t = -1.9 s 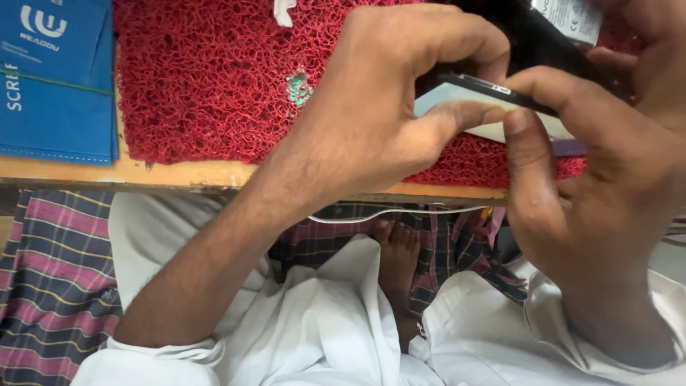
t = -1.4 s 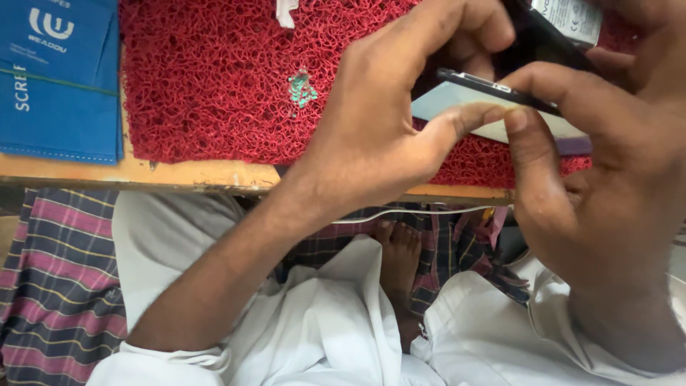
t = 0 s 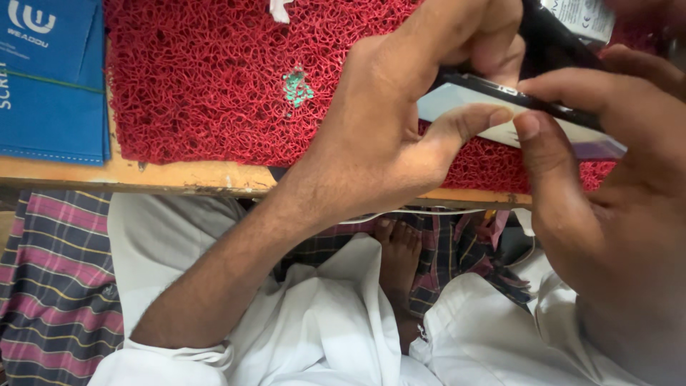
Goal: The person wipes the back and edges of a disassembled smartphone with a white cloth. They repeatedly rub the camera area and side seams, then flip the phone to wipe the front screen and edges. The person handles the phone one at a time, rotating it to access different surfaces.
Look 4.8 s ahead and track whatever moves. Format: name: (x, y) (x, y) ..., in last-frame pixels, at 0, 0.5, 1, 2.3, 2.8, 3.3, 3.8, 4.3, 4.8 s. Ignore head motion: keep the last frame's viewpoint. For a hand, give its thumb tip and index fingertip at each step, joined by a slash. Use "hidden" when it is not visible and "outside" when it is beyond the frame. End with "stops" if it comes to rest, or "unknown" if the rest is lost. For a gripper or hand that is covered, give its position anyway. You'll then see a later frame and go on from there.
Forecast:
black phone back cover: (557, 45) (557, 45) (557, 45) (557, 45) (557, 45) (557, 45) (525, 33) stops
left hand: (478, 111)/(484, 56) (499, 104)/(488, 29) (490, 95)/(453, 38) (491, 97)/(463, 42) (494, 98)/(456, 50) (494, 101)/(452, 39) (504, 95)/(460, 4) (502, 104)/(472, 5) (502, 107)/outside
right hand: (525, 125)/(533, 105) (528, 132)/(542, 106) (519, 130)/(531, 107) (520, 119)/(526, 99) (537, 127)/(551, 93) (525, 133)/(527, 100) (512, 118)/(510, 92) (513, 111)/(516, 96) (512, 118)/(510, 104)

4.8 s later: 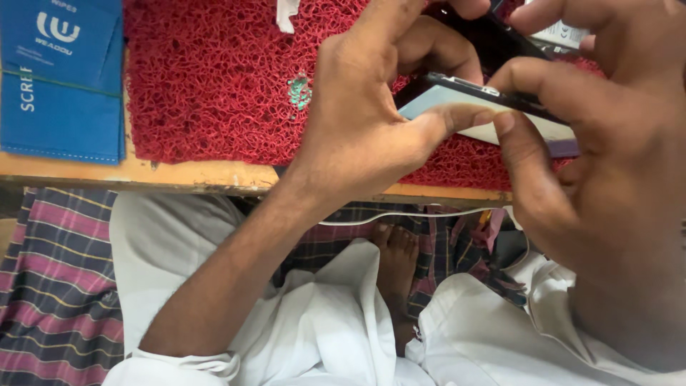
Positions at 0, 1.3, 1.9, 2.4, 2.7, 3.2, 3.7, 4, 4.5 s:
opened smartphone body with screen: (495, 114) (501, 119) (499, 119) (493, 117) (492, 122) (493, 150) stops
black phone back cover: (506, 41) (517, 55) (536, 57) stops
small white cloth: hidden hidden hidden hidden (466, 105) (463, 136) (472, 134) (469, 131) (464, 127)
left hand: (489, 107)/(464, 10) (468, 108)/(450, 51) (472, 113)/(464, 37) (444, 64)/(453, 31) (439, 70)/(460, 67) (444, 131)/(452, 128) (465, 127)/(461, 127) (462, 117)/(452, 121) (432, 116)/(441, 117)
right hand: (499, 118)/(497, 105) (505, 144)/(526, 109) (502, 140)/(527, 106) (508, 125)/(513, 103) (505, 134)/(509, 105) (474, 168)/(478, 127) stops

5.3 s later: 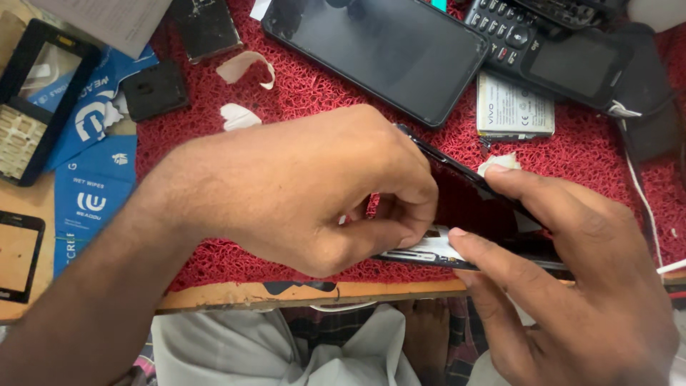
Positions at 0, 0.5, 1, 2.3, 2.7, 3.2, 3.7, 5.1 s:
opened smartphone body with screen: (469, 261) (466, 260) (466, 261) (457, 268) (451, 269) (454, 284) (449, 266) (411, 226)
black phone back cover: (482, 190) (479, 186) (477, 189) (480, 197) (482, 195) (485, 219) (470, 187) (476, 196)
small white cloth: (437, 243) (436, 242) (436, 245) (441, 253) (447, 251) (454, 267) (440, 245) (373, 203)
left hand: (391, 242)/(395, 240) (395, 246)/(411, 241) (394, 243)/(395, 236) (411, 236)/(421, 242) (432, 218)/(441, 222) (441, 211)/(438, 218) (417, 208)/(418, 217) (303, 215)/(326, 216)
right hand: (470, 274)/(460, 236) (464, 269)/(458, 237) (466, 273)/(457, 236) (466, 298)/(451, 250) (469, 296)/(454, 248) (477, 295)/(475, 196) (465, 296)/(448, 248) outside

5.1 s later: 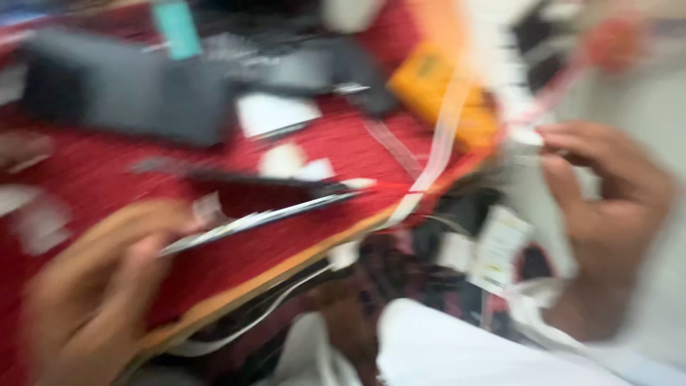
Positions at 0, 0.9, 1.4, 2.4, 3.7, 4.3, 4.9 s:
opened smartphone body with screen: (255, 220) (265, 207) (269, 249) (250, 241) stops
black phone back cover: (241, 182) (241, 182) (236, 173) (218, 162) (216, 160) (209, 151) (213, 156)
small white cloth: (212, 214) (246, 201) (256, 244) (243, 229) (243, 229) (242, 222) (244, 223)
left hand: (142, 249)/(173, 243) (206, 238)/(218, 219) (236, 274)/(239, 253) (232, 258)/(222, 226) (237, 260)/(227, 227) (237, 255)/(229, 226) (239, 256)/(228, 221)
right hand: (532, 160)/(537, 144) (369, 213)/(348, 183) (278, 257)/(255, 232) (267, 263)/(253, 232) (268, 256)/(254, 235) (258, 248)/(250, 227) (265, 250)/(251, 231)

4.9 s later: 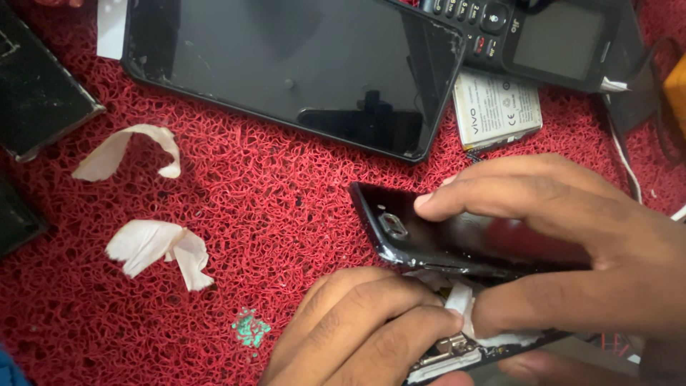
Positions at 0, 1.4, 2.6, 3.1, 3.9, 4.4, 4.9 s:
small white cloth: (465, 311) (460, 323) (465, 306) (466, 307) (455, 311) (458, 310) (450, 316)
left hand: (477, 376)/(456, 314) (472, 369)/(446, 312) (466, 375)/(457, 314) (456, 371)/(459, 306) (452, 369)/(439, 328) (457, 365)/(453, 322) (467, 367)/(428, 317)
right hand: (498, 359)/(475, 324) (508, 356)/(469, 326) (511, 359)/(484, 319) (513, 357)/(487, 316) (508, 362)/(482, 319) (510, 361)/(481, 322) (501, 369)/(474, 327)

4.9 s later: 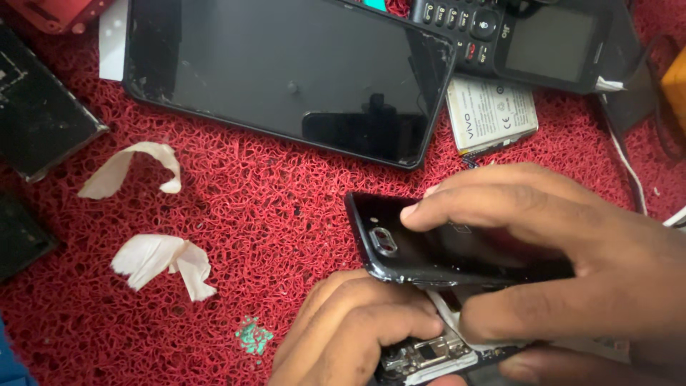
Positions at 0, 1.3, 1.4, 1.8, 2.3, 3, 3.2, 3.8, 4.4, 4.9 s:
opened smartphone body with screen: (477, 350) (458, 273) (432, 249) (417, 195) (417, 222) (427, 264) (456, 246) (473, 243) (465, 222) (468, 231)
black phone back cover: (466, 244) (445, 204) (431, 184) (408, 133) (403, 159) (393, 208) (446, 191) (456, 190) (446, 176) (449, 187)
small white cloth: (452, 320) (429, 263) hidden hidden hidden hidden hidden (429, 219) (418, 198) (421, 208)
left hand: (471, 371)/(430, 321) (418, 284)/(405, 203) (400, 252)/(384, 179) (426, 195)/(401, 109) (383, 286)/(362, 277) outside outside (631, 292)/(655, 268) (528, 330)/(520, 319) (530, 337)/(519, 324)
right hand: (505, 372)/(477, 330) (469, 297)/(441, 272) (454, 272)/(431, 255) (416, 194)/(407, 168) (409, 232)/(382, 202) (419, 283)/(390, 258) (451, 257)/(428, 235) (476, 240)/(447, 223) (466, 223)/(440, 204) (469, 233)/(447, 215)

